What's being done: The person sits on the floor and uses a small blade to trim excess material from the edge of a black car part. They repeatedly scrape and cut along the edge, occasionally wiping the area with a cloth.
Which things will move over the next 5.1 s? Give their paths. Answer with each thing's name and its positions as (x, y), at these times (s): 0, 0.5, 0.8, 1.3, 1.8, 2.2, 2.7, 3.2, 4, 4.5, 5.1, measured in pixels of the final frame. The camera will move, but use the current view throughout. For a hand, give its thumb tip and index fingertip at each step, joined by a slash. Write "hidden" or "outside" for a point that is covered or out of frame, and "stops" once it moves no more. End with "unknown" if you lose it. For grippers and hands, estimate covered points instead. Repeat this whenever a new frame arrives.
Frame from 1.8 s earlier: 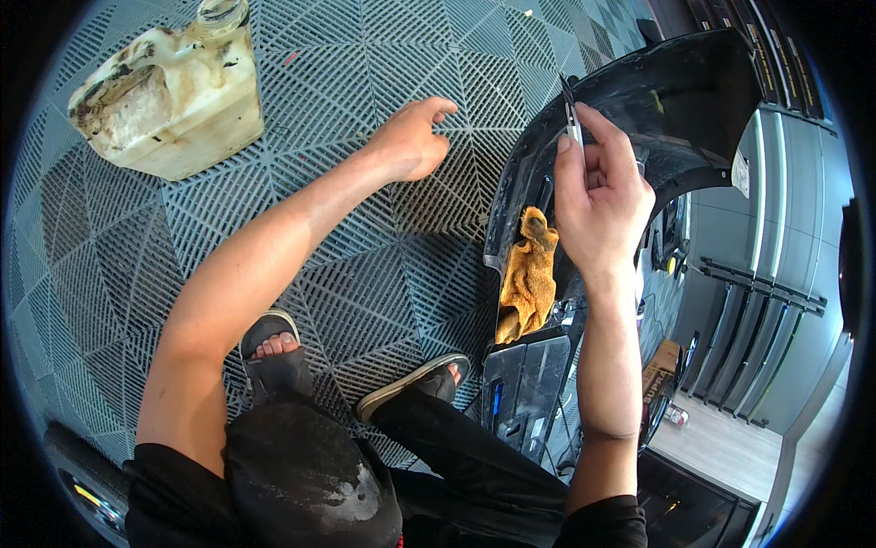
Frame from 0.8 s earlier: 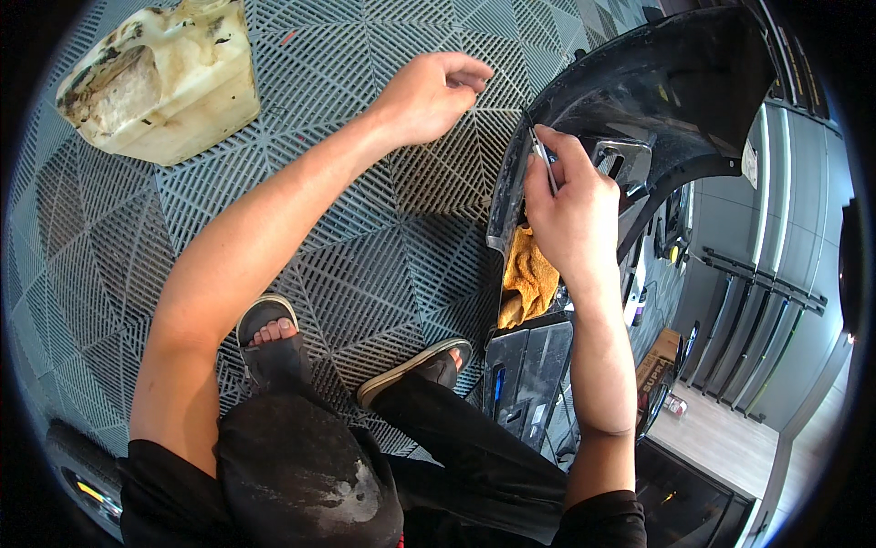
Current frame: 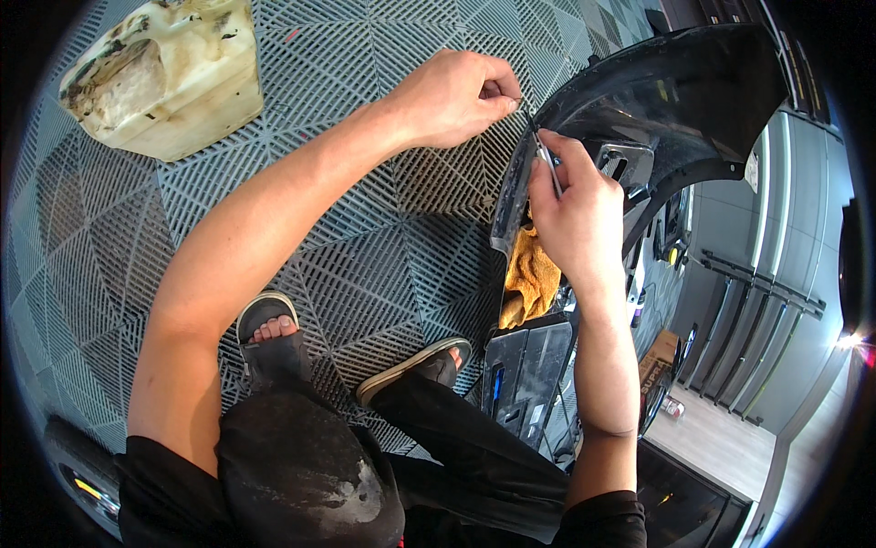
small silver utility knife: (545, 155) (540, 154) (531, 171) (523, 198) (514, 226) (508, 248) (541, 192) (535, 158) (507, 205) (502, 232) (512, 232)
left hand: (511, 106)/(506, 94) (500, 99)/(502, 104) (494, 87)/(505, 96) (497, 85)/(506, 92) (490, 82)/(493, 94) (490, 90)/(494, 95) (422, 177)/(417, 174) (407, 187)/(412, 185) (438, 170)/(445, 170) (434, 177)/(442, 178) (435, 193)/(438, 193)
right hand: (542, 164)/(543, 138) (538, 165)/(538, 139) (528, 176)/(528, 154) (521, 203)/(519, 180) (513, 230)/(508, 210) (510, 255)/(503, 236) (540, 198)/(540, 185) (520, 157)/(537, 156) (495, 207)/(512, 202) (493, 234)/(508, 230) (504, 237)/(517, 233)

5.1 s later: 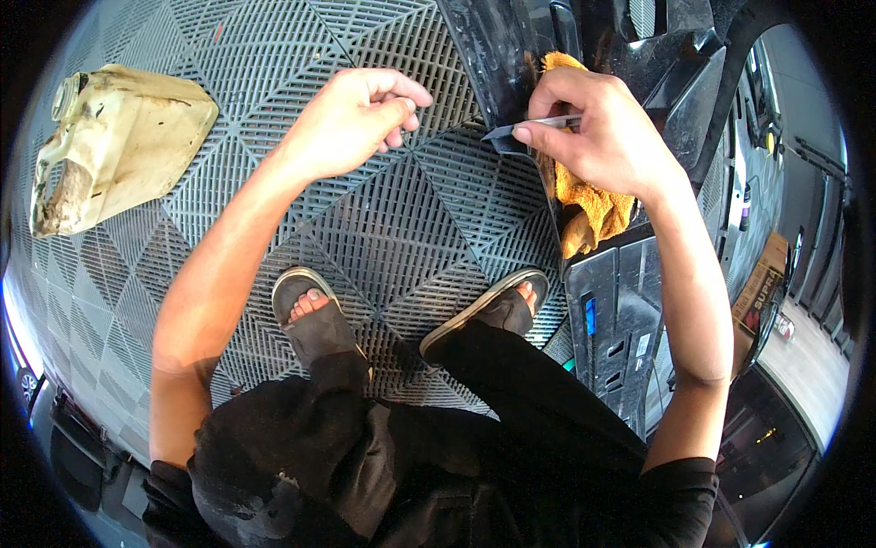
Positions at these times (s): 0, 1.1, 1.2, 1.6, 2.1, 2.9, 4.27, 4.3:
small silver utility knife: (534, 125) (563, 127) (565, 129) (536, 151) (529, 155) stops
left hand: (411, 107)/(424, 105) (496, 155)/(495, 172) (490, 158)/(490, 172) (480, 160)/(485, 156) (491, 170)/(484, 160) stops
right hand: (522, 135)/(543, 124) (560, 132)/(574, 126) (560, 135)/(572, 129) (549, 164)/(546, 144) (540, 166)/(536, 148) (538, 162)/(536, 146) (536, 168)/(535, 152) (535, 169)/(535, 153)

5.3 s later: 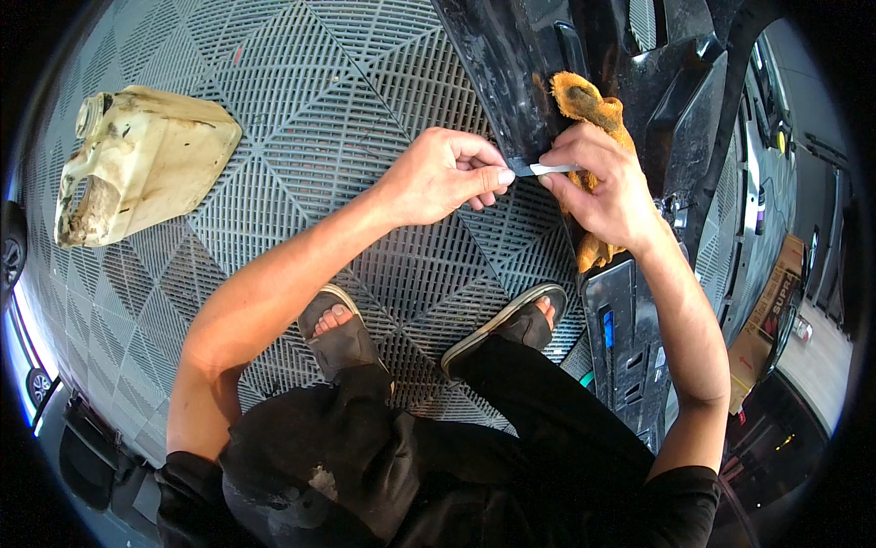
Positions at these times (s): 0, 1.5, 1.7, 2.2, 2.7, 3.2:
small silver utility knife: (546, 169) (538, 159) (557, 162) (620, 189) (649, 244) (654, 210)
left hand: (507, 179)/(505, 179) (504, 175)/(501, 175) (506, 171)/(495, 169) (489, 55)/(458, 57) outside outside
right hand: (549, 181)/(548, 165) (551, 165)/(548, 151) (575, 169)/(571, 154) (633, 202)/(630, 189) (647, 254)/(648, 239) (645, 223)/(644, 203)

